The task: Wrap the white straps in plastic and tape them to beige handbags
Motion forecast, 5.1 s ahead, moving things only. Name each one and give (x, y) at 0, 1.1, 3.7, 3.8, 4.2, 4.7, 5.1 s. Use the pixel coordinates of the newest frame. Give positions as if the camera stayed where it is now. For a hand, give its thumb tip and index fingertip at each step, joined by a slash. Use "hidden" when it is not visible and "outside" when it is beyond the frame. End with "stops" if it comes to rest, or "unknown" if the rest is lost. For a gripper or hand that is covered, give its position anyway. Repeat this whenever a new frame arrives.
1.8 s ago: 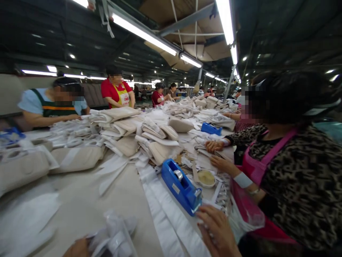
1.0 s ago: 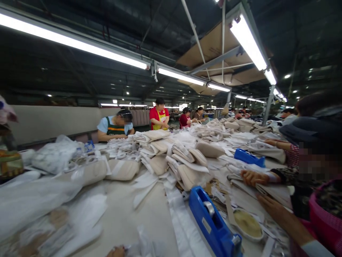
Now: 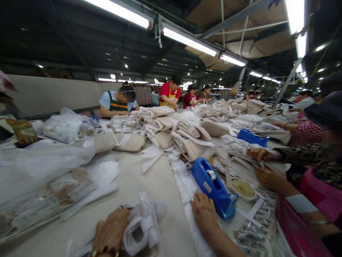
translucent white plastic strip: hidden hidden hidden (140, 188) (132, 198) (125, 208) (111, 210)
right hand: (196, 200)/(194, 196) (169, 205)/(165, 197) (170, 208)/(168, 204) (157, 188)/(154, 188) (134, 203)/(136, 205) (142, 183)/(141, 183) (124, 220)/(125, 205)

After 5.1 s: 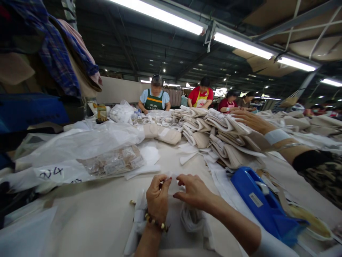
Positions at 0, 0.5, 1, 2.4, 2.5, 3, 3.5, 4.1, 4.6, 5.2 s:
beige handbag with wrapped straps: (174, 246) (174, 246) (174, 246) outside outside outside outside stops
translucent white plastic strip: (172, 182) (167, 185) hidden outside outside outside outside outside outside outside
left hand: (169, 179)/(169, 181) (148, 172)/(155, 172) (155, 172)/(159, 174) outside/(166, 243) outside outside outside outside outside outside
right hand: (176, 195)/(176, 184) (165, 204)/(163, 208) unknown

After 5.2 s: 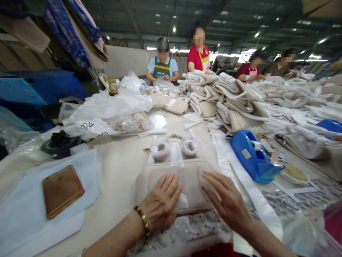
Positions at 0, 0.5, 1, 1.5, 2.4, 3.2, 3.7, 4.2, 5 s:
translucent white plastic strip: (181, 187) (181, 187) (181, 187) (180, 186) (178, 196) (178, 202) (179, 212) (177, 215) (180, 195)
left hand: (175, 210)/(181, 187) (170, 206)/(182, 188) (169, 207)/(182, 186) (169, 207)/(178, 181) (176, 213)/(180, 183) (181, 205)/(183, 181) (177, 217)/(182, 182) (177, 215)/(182, 181) (179, 202)/(185, 191)
right hand: (203, 192)/(199, 178) (200, 170)/(202, 161) (192, 179)/(181, 168) (182, 187)/(173, 183) (182, 201)/(170, 202) (191, 232)/(179, 227) unknown

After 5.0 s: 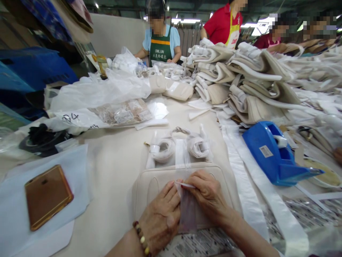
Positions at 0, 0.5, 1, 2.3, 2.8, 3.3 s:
translucent white plastic strip: (185, 203) (188, 198) (187, 190) (183, 162) stops
piece of clear tape: hidden hidden hidden (318, 155) (318, 185) hidden
left hand: (185, 212)/(191, 198) (176, 222)/(183, 217) (182, 207)/(189, 194) unknown
right hand: (186, 183)/(186, 191) (190, 181)/(187, 188) (191, 179)/(188, 187) (329, 163)/(321, 167) (323, 191)/(316, 197) unknown

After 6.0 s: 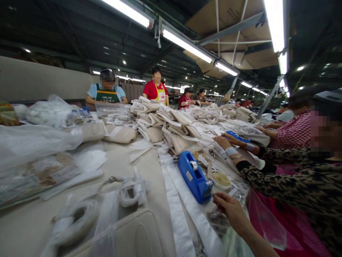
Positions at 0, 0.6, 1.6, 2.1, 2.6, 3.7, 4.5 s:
beige handbag with wrapped straps: (110, 239) (110, 239) (110, 239) (110, 239) (110, 239) (108, 246) outside
translucent white plastic strip: (106, 225) (106, 225) (106, 225) (106, 225) (106, 225) (113, 234) (104, 209)
piece of clear tape: (212, 191) hidden (95, 244) (102, 239) (112, 216) hidden hidden

